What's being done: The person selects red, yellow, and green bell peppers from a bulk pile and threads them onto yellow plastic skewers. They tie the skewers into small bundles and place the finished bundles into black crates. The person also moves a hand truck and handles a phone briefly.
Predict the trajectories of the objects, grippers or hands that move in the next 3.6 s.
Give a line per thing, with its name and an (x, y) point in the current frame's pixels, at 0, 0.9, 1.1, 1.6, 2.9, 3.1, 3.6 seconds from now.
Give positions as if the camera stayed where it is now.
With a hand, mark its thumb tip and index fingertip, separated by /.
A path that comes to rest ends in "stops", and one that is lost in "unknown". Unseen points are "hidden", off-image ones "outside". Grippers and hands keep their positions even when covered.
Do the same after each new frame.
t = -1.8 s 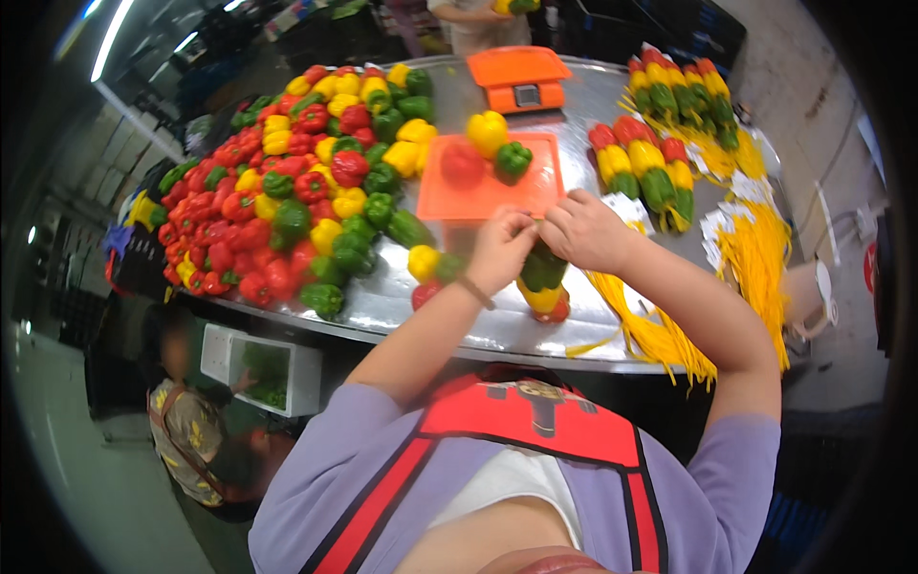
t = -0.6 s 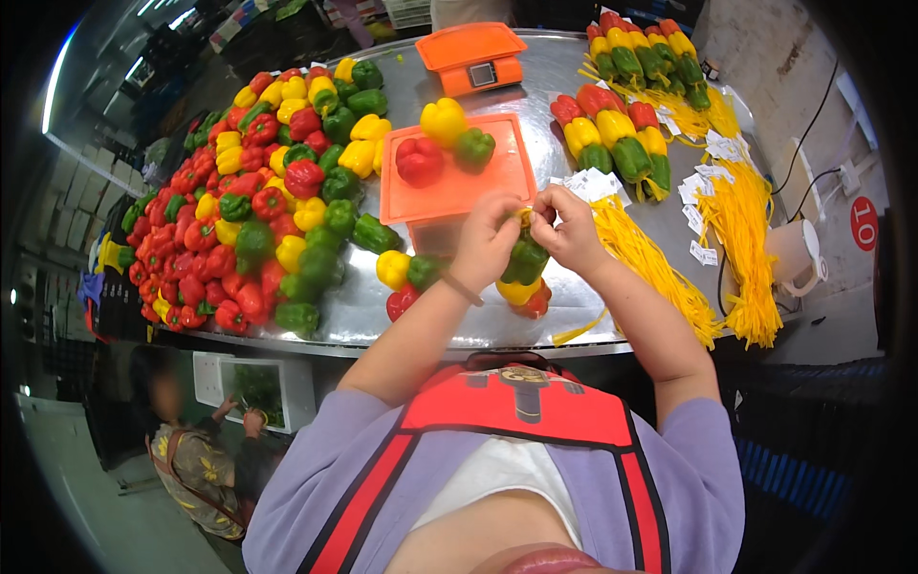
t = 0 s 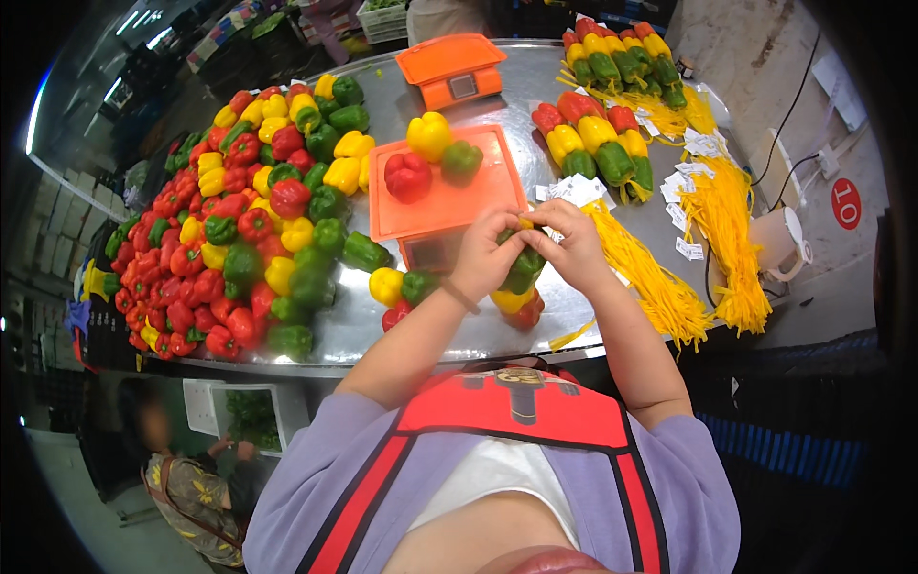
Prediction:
netted three-pepper bundle: (516, 291) (531, 293) (522, 290) (534, 269) (709, 450) (703, 422) (659, 277)
left hand: (526, 237)/(526, 228) (536, 259)/(533, 252) (528, 271)/(529, 219) (512, 211)/(548, 208) (731, 433)/(741, 412) (724, 416)/(735, 387) (653, 237)/(672, 243)
right hand: (528, 233)/(530, 219) (549, 222)/(546, 228) (547, 203)/(541, 210) (534, 318)/(528, 281) (681, 477)/(689, 451) (674, 453)/(687, 425) (656, 362)/(689, 323)

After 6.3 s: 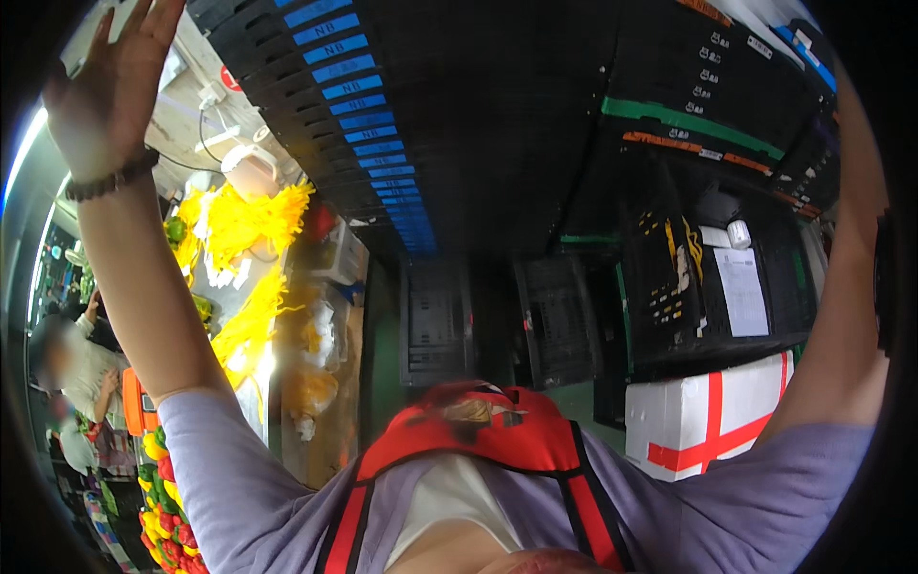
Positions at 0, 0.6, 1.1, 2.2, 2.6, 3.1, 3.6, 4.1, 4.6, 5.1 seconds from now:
empty black plastic crate: hidden (127, 135) (254, 332) (480, 313) (469, 307) (421, 310) (379, 325) hidden hidden hidden

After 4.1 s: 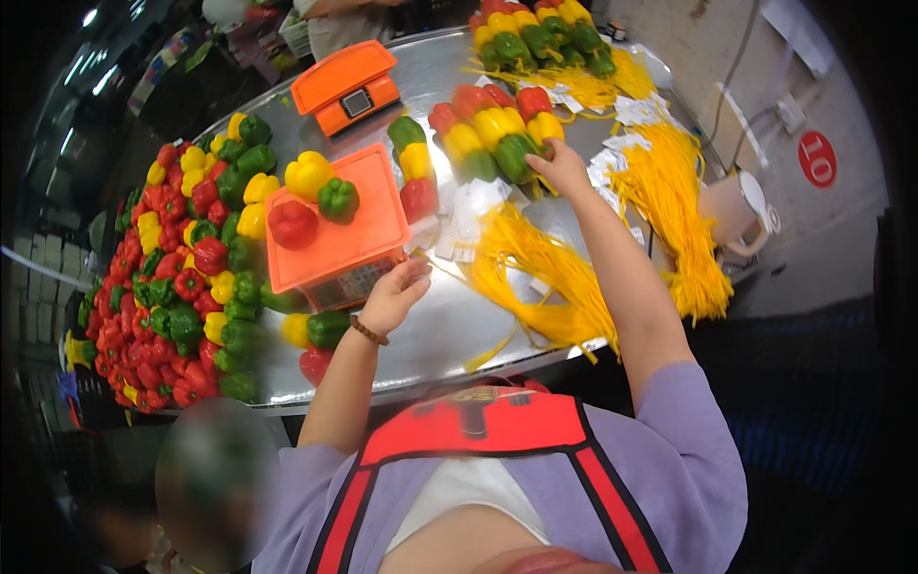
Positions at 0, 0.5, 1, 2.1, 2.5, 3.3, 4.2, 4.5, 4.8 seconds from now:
netted three-pepper bundle: (498, 126) (496, 130) (495, 134) (417, 137) (436, 139) (435, 143) stops
netted three-pepper bundle: (544, 129) (544, 129) (544, 129) (544, 131) (531, 129) (512, 108) stops
netted three-pepper bundle: hidden (511, 101) (511, 101) (511, 101) (511, 101) (481, 105) stops
left hand: (427, 284)/(428, 263) (450, 221)/(447, 209) (451, 155)/(464, 160) (437, 136)/(401, 135) (455, 147)/(413, 127) (453, 171)/(413, 153) (470, 287)/(464, 265) (463, 306)/(457, 287) (460, 314)/(458, 294)
right hand: (528, 161)/(547, 144) (505, 165)/(522, 129) (541, 162)/(513, 156) (546, 151)/(561, 142) (534, 153)/(549, 142) (517, 125)/(527, 114) (573, 107)/(581, 102) (551, 201)/(553, 190) (557, 221)/(562, 207)

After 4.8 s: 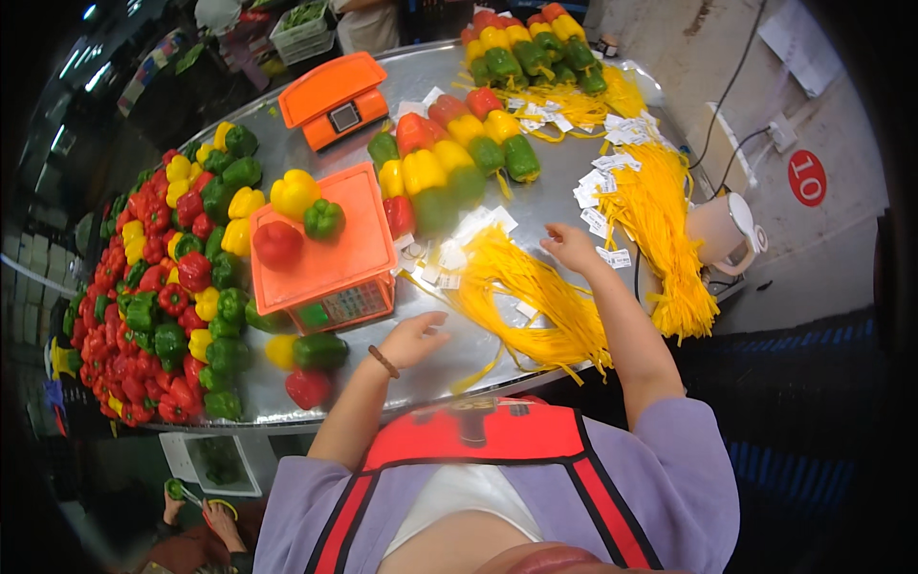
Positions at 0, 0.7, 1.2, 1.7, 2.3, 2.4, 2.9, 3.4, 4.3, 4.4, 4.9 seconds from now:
empty black plastic crate: hidden (652, 516) (633, 509) hidden hidden hidden hidden hidden (625, 524) stops
left hand: (447, 338)/(444, 318) (440, 372)/(445, 348) (440, 375)/(447, 349) (430, 349)/(434, 325) (424, 341)/(423, 321) (423, 342)/(421, 322) (428, 343)/(427, 323) (433, 343)/(432, 324) (454, 358)/(457, 332) (461, 365)/(465, 339) (474, 436)/(478, 409)
right hand: (544, 243)/(549, 228) (641, 445)/(670, 449) (600, 462)/(611, 465) (590, 330)/(605, 311) (533, 311)/(538, 293) (528, 312)/(534, 295) (530, 322)/(535, 305) (531, 335)/(535, 319) (605, 496)/(614, 493) (579, 507)/(594, 503) (560, 517)/(579, 507)

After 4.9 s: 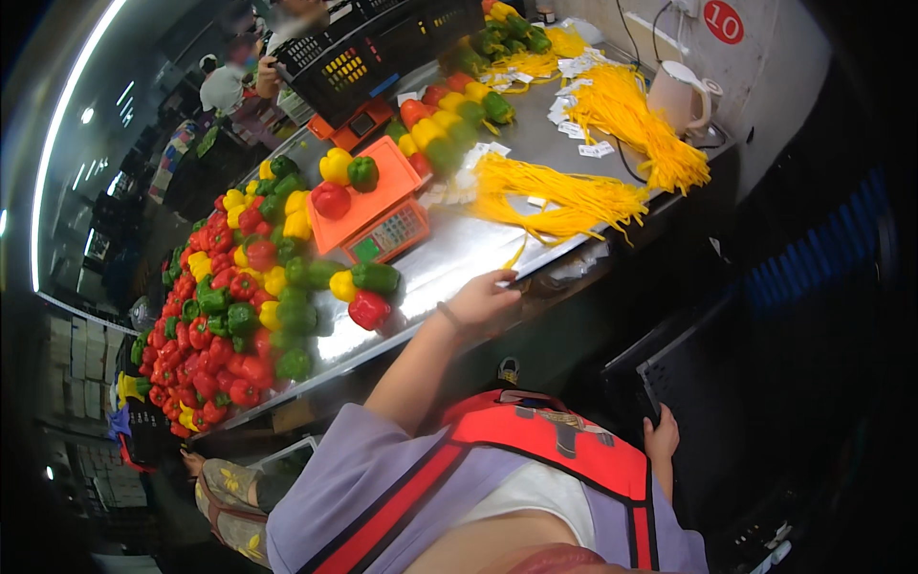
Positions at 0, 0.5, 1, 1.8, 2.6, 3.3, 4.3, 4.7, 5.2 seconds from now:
black crate with pepper bundles: (380, 55) (380, 55) (380, 55) (380, 55) (402, 74) (447, 50) (529, 86) (565, 130) (602, 159)
left hand: (512, 295)/(512, 277) (405, 219)/(401, 195) (285, 155)/(286, 149) (277, 121)/(277, 129) (283, 112)/(284, 113) (311, 99)/(320, 88) (370, 79)/(392, 67) (411, 105)/(430, 89) (444, 105)/(462, 91)
right hand: (646, 423)/(662, 406) (649, 414)/(660, 400) (631, 318)/(642, 301) (565, 54)/(567, 51) (489, 0)/(493, 3) (635, 4)/(627, 2) (742, 142)/(749, 126) (717, 230)/(731, 209) (762, 247)/(787, 232)

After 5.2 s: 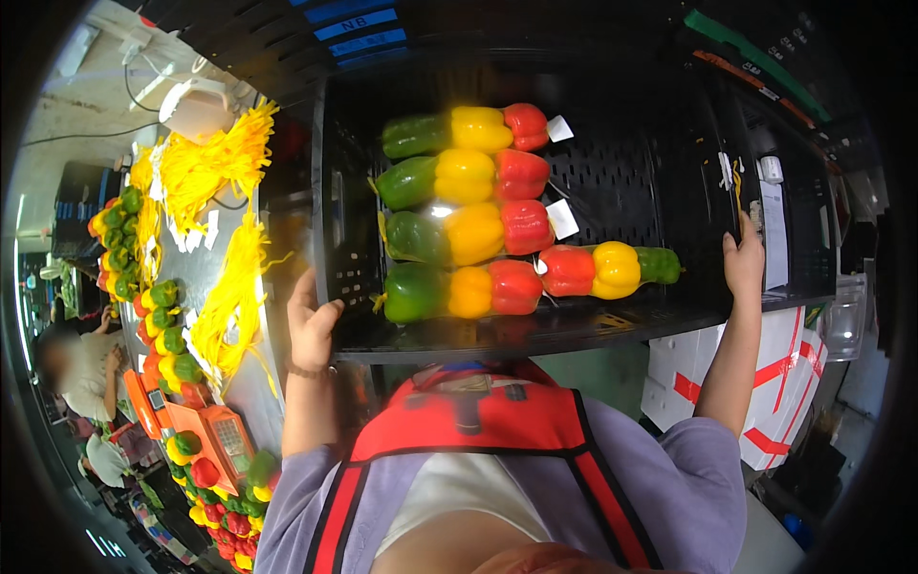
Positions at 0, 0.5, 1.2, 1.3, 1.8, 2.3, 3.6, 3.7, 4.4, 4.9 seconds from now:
black crate with pepper bundles: (524, 215) (516, 206) (486, 195) stops
left hand: (335, 305)/(330, 262) (326, 294)/(319, 260) (293, 295)/(273, 266) (290, 291)/(270, 262) (162, 352)/(170, 347) (125, 418)/(144, 412) (109, 445)/(123, 439) (108, 446)/(121, 442) (119, 451)/(129, 450) (122, 466)/(131, 464)
right hand: (731, 235)/(741, 210) (569, 235)/(578, 225) (593, 297)/(569, 250) (597, 296)/(570, 251) (603, 297)/(570, 256) (594, 289)/(570, 252) (331, 319)/(328, 309) (328, 309)/(332, 304) (324, 311)/(326, 302) (340, 361)/(338, 342)

